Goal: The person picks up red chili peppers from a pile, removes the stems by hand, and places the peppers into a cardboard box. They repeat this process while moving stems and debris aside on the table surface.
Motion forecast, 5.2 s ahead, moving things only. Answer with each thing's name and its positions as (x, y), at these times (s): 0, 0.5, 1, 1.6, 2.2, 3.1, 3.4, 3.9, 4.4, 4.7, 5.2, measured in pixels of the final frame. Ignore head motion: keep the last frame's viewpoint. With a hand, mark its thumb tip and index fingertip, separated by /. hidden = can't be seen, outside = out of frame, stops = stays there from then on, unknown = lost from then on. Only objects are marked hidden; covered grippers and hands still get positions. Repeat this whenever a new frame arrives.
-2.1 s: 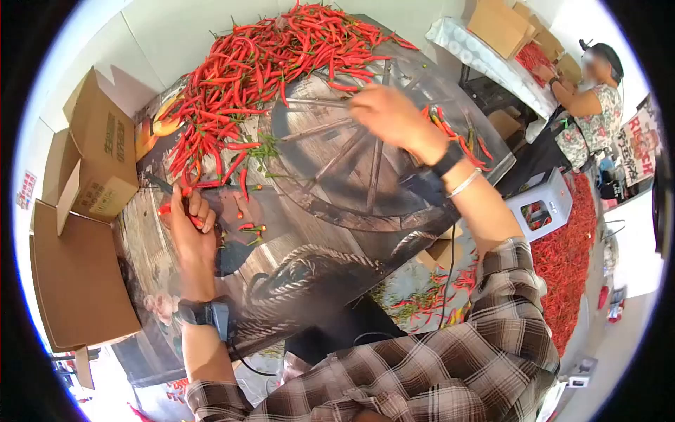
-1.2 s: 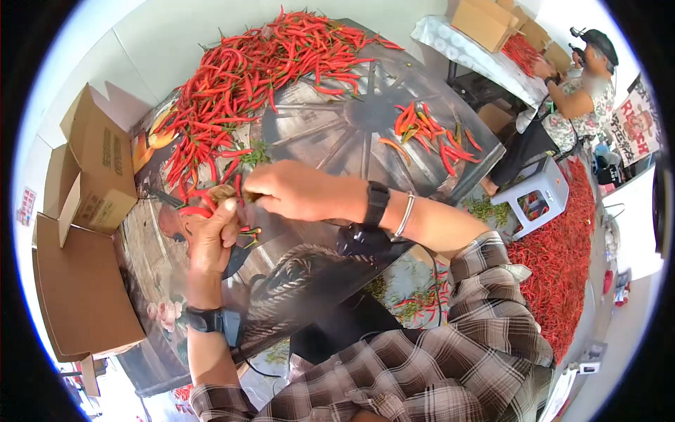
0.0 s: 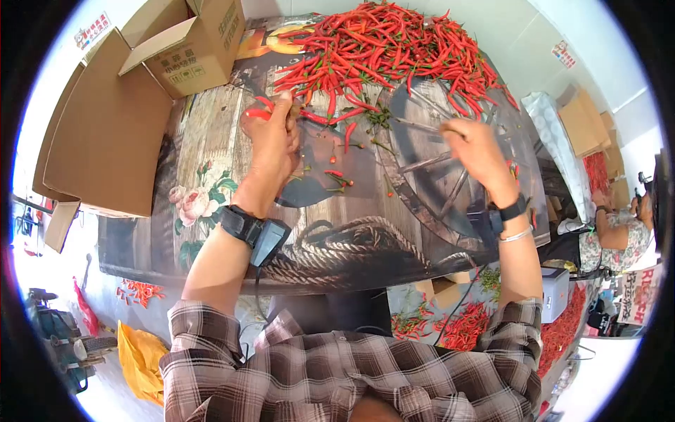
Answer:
bunch of red chili peppers: (270, 110) (275, 111) (299, 122) (305, 135) (293, 123) (314, 140) (324, 146) (309, 130) (300, 125) (297, 123) (308, 120)
left hand: (286, 93)/(290, 113) (299, 101)/(302, 113) (328, 118)/(324, 116) (333, 121)/(322, 120) (317, 110)/(317, 109) (305, 136)/(318, 120) (325, 138)/(326, 127) (333, 123)/(324, 129) (322, 117)/(318, 122) (317, 117)/(313, 114) (319, 109)/(317, 113)
right hand: (448, 136)/(446, 133) (358, 124)/(353, 115) (342, 130)/(339, 117) (344, 125)/(345, 117) (360, 105)/(353, 108) (349, 124)/(349, 120) (350, 132)/(353, 127) (370, 94)/(367, 106) (370, 115)/(366, 108) (368, 105)/(367, 98) (348, 127)/(348, 129)

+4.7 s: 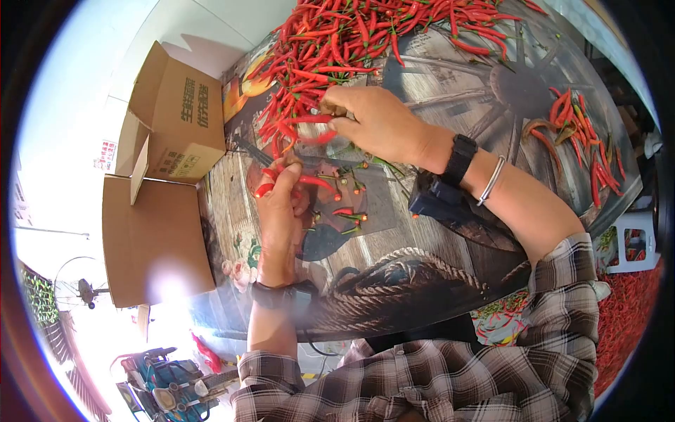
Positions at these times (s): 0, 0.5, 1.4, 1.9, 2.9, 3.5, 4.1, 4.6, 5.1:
bunch of red chili peppers: (274, 183) (280, 177) (302, 187) (275, 180) (136, 175) hidden hidden hidden hidden
handful of red chili peppers: hidden hidden hidden hidden hidden hidden hidden (288, 149) (270, 164)
left hand: (292, 165)/(290, 162) (282, 161)/(289, 161) (320, 170)/(322, 164) (277, 160)/(275, 158) (119, 155)/(135, 159) (123, 120)/(112, 109) (309, 112)/(289, 84) (289, 173)/(274, 155) (268, 179)/(261, 168)
right hand: (338, 121)/(335, 111) (326, 162)/(331, 159) (301, 143)/(305, 154) (307, 165)/(323, 179) (298, 189)/(325, 206) (313, 208)/(329, 207) (313, 189)/(325, 186) (312, 173)/(328, 174) (312, 167)/(329, 166)

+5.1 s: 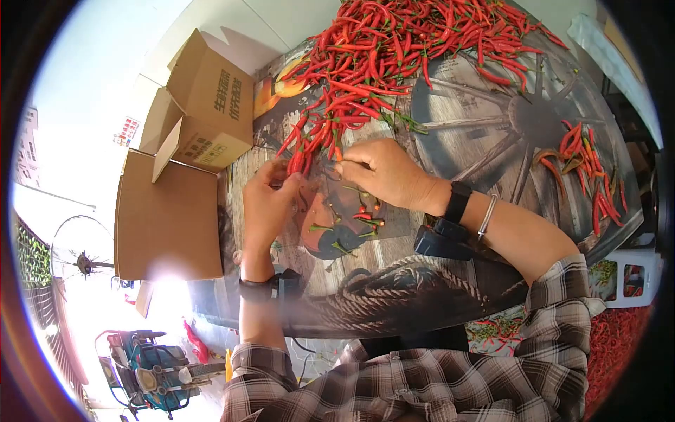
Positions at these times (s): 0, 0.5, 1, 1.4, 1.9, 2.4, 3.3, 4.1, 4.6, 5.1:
handful of red chili peppers: (299, 162) (330, 176) (312, 182) (309, 180) (289, 177) (303, 185) (294, 147) (301, 147) (308, 154) (296, 159)
left hand: (296, 176)/(290, 165) (326, 179)/(330, 174) (317, 174)/(321, 160) (304, 174)/(312, 168) (277, 169)/(291, 164) (309, 178)/(307, 166) (302, 146)/(287, 141) (318, 149)/(297, 145) (314, 166)/(310, 160) (301, 159)/(308, 155)
right hand: (341, 170)/(356, 171) (347, 138)/(344, 145) (338, 156)/(338, 161) (334, 181)/(342, 185) (332, 180)/(329, 180) (329, 198)/(343, 202) (338, 204)/(349, 200) (340, 204)/(353, 199) (339, 203)/(356, 201) (338, 171)/(348, 184)

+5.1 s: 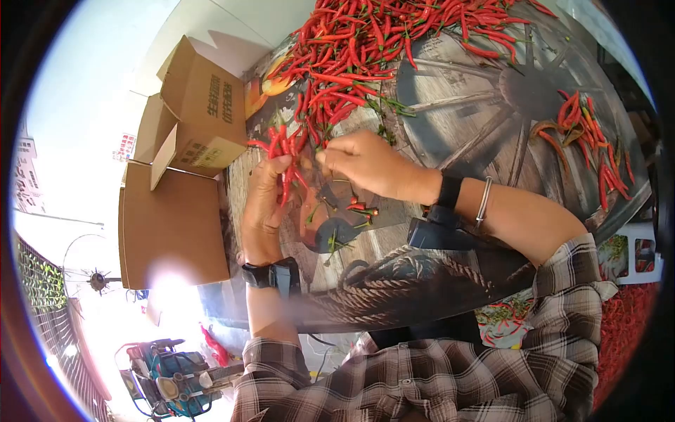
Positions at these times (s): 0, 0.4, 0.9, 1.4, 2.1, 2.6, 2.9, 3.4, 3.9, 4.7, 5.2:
handful of red chili peppers: (283, 156) (309, 164) (302, 175) (312, 178) (320, 181) (323, 180) (319, 171) (324, 176) (309, 164) (300, 164) (301, 165)
left hand: (287, 156)/(295, 151) (319, 174)/(324, 160) (309, 185)/(315, 175) (322, 193)/(319, 182) (336, 194)/(337, 181) (340, 192)/(342, 174) (332, 181)/(335, 164) (340, 187)/(341, 168) (322, 162)/(328, 152) (293, 151)/(309, 140) (295, 150)/(314, 153)
right hand: (323, 163)/(336, 175) (327, 137)/(333, 145) (328, 137)/(336, 152) (332, 157)/(317, 148) (335, 175)/(336, 166) (337, 178)/(337, 165) (335, 146)/(339, 132) (338, 147)/(340, 138) (338, 104)/(342, 125) (325, 166)/(337, 164) (328, 161)/(333, 162)

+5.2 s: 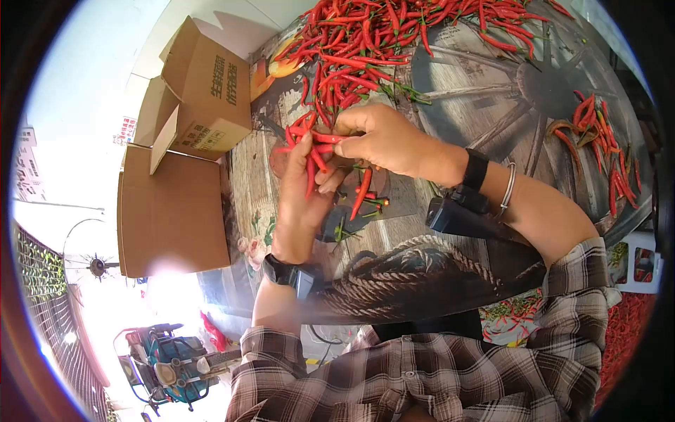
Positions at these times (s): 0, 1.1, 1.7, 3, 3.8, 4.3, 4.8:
handful of red chili peppers: (310, 149) (285, 147) (300, 155) hidden hidden hidden hidden
curved red chili pepper: (362, 193) (362, 193) (362, 193) (346, 207) (311, 199) (361, 109) (323, 152)
long red chili pepper: (326, 138) (305, 129) (321, 130) (550, 68) hidden hidden hidden
left hand: (304, 133)/(324, 137) (267, 133)/(289, 130) (300, 135)/(305, 136) (356, 214)/(344, 199) (325, 187)/(329, 193) (337, 129)/(326, 123) (306, 140)/(306, 142)
right hand: (339, 146)/(344, 147) (331, 166)/(342, 161) (335, 161)/(338, 164) (564, 80)/(575, 87) (330, 152)/(334, 165) (366, 70)/(361, 96) (346, 102)/(345, 112)

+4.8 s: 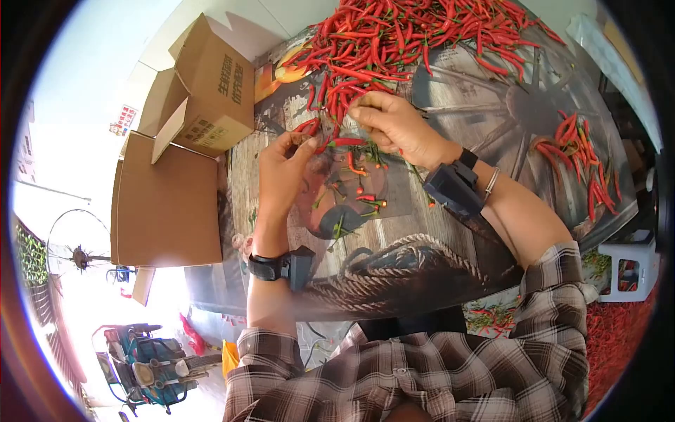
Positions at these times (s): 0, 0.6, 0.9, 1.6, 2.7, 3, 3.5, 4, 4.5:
dark red chili pepper: hidden hidden (337, 132) (337, 132) (337, 132) (337, 132) (354, 142) (447, 98) hidden
left hand: (314, 141)/(313, 143) (326, 143)/(326, 136) (325, 146)/(324, 141) (322, 142)/(322, 136) (332, 152)/(332, 150) (331, 152)/(329, 148) (323, 142)/(320, 142) (309, 134)/(319, 136) (323, 139)/(338, 149)
right hand: (356, 109)/(354, 119) (346, 146)/(353, 143) (343, 164)/(354, 162) (336, 173)/(349, 168) (343, 153)/(355, 154) (341, 151)/(351, 159) (348, 119)/(341, 133) (442, 102)/(449, 101) (383, 173)/(390, 164)

